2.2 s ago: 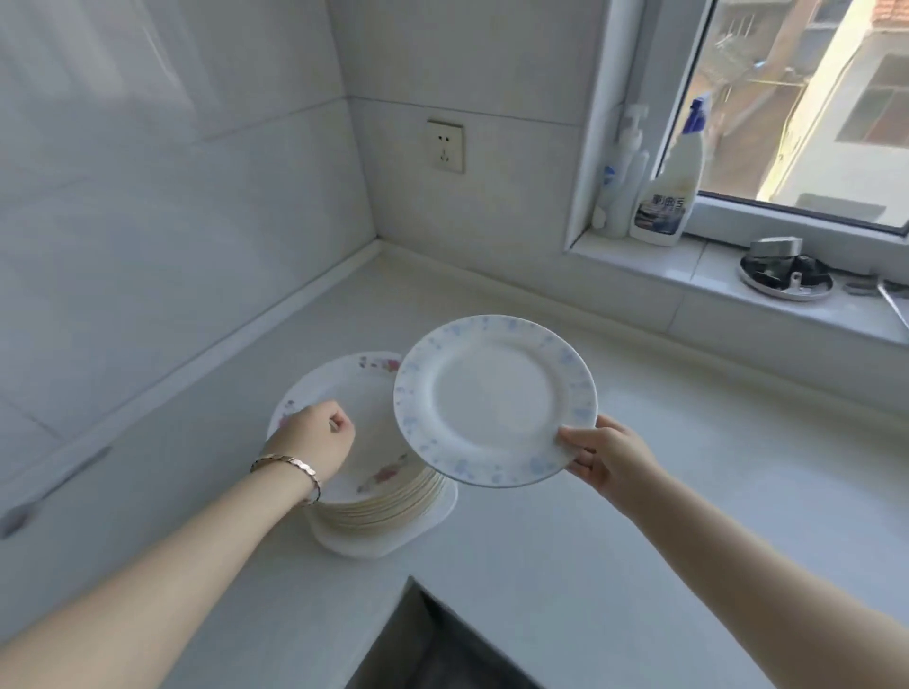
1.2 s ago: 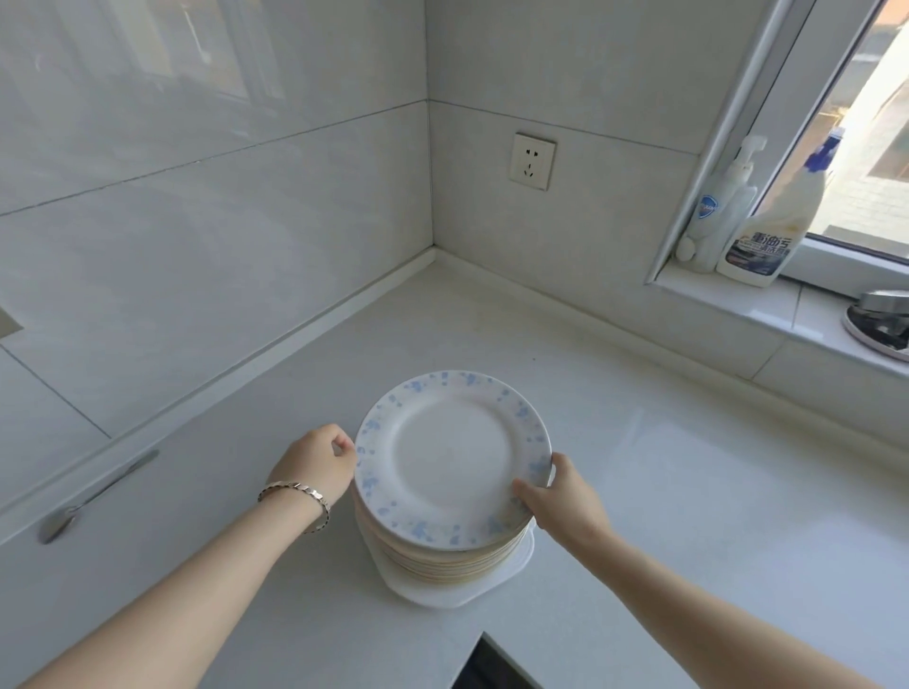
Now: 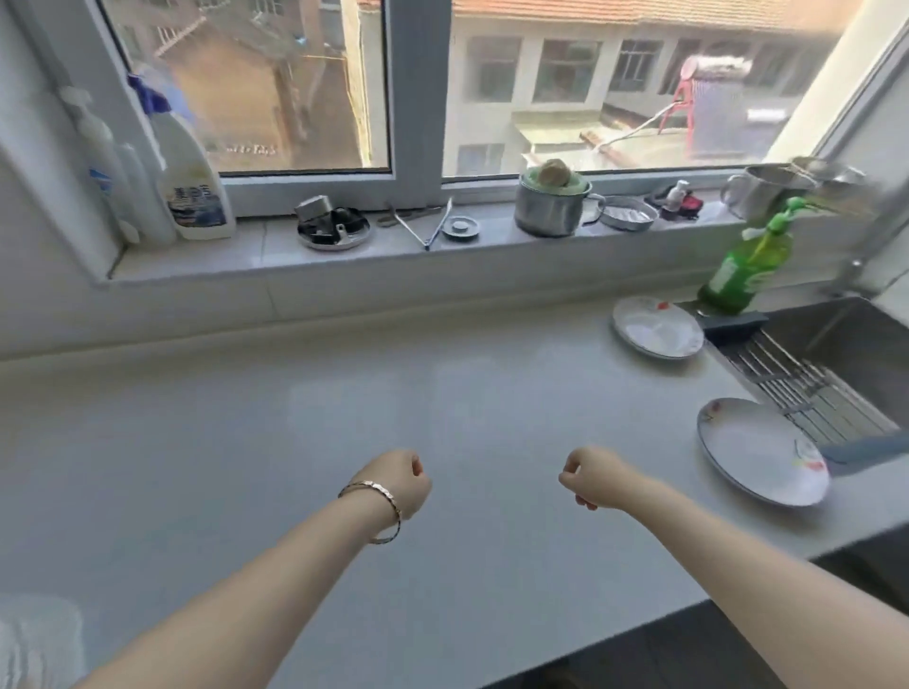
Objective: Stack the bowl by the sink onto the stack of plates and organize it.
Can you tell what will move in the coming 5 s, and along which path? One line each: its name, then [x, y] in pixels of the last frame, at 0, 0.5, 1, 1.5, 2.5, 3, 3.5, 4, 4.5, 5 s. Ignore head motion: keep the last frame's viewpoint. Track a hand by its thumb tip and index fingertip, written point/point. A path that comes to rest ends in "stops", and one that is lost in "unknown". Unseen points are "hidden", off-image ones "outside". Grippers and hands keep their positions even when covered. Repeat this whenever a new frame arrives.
dark-rimmed plate with orange flowers: [761, 452] [761, 452] [734, 448] [577, 371] outside outside outside outside stops
left hand: [414, 476]/[419, 485] [677, 442]/[688, 446] [688, 460]/[697, 461] [543, 417]/[559, 416] outside outside outside [81, 548]/[91, 557] [452, 421]/[457, 426] [543, 378]/[547, 384]
right hand: [566, 473]/[567, 484] [793, 437]/[784, 447] [824, 436]/[818, 446] [660, 399]/[650, 406] [120, 547]/[122, 564] [121, 545]/[134, 551] [125, 563]/[140, 567] [255, 516]/[256, 526] [543, 423]/[540, 433] [679, 355]/[672, 374]

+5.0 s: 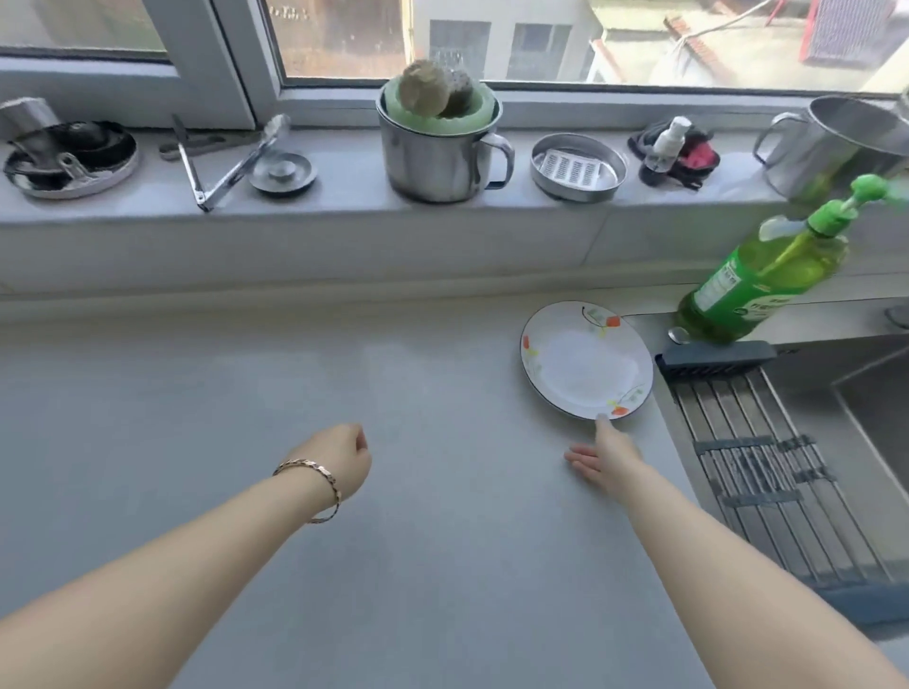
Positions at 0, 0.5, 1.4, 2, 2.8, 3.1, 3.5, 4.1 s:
dark-rimmed plate with orange flowers: [587, 359] [549, 373] outside outside outside outside outside outside
left hand: [352, 443]/[359, 451] [303, 450]/[315, 459] outside unknown
right hand: [597, 418]/[585, 437] [580, 425]/[577, 414] outside outside outside outside outside outside

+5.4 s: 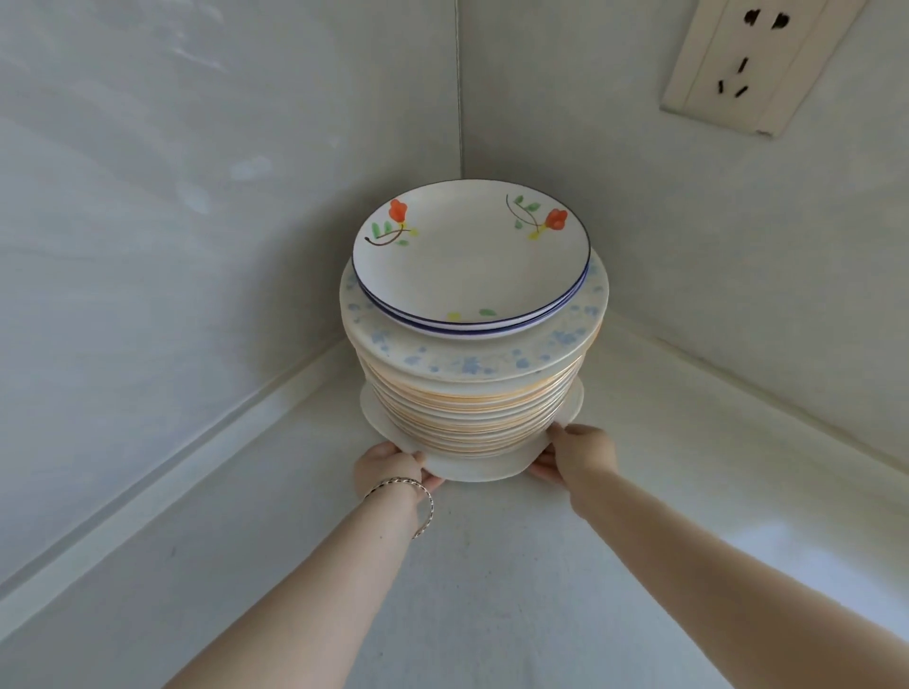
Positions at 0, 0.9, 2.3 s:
white plate with blue floral rim: [474, 298] [480, 280] [481, 299]
dark-rimmed plate with orange flowers: [472, 264] [479, 245] [480, 248]
tall stack of white plates: [473, 391] [481, 371] [480, 380]
left hand: [424, 466]/[422, 443] [419, 425]/[420, 426] [367, 271]/[385, 254]
right hand: [546, 430]/[537, 438] [554, 404]/[546, 408] [580, 268]/[564, 258]

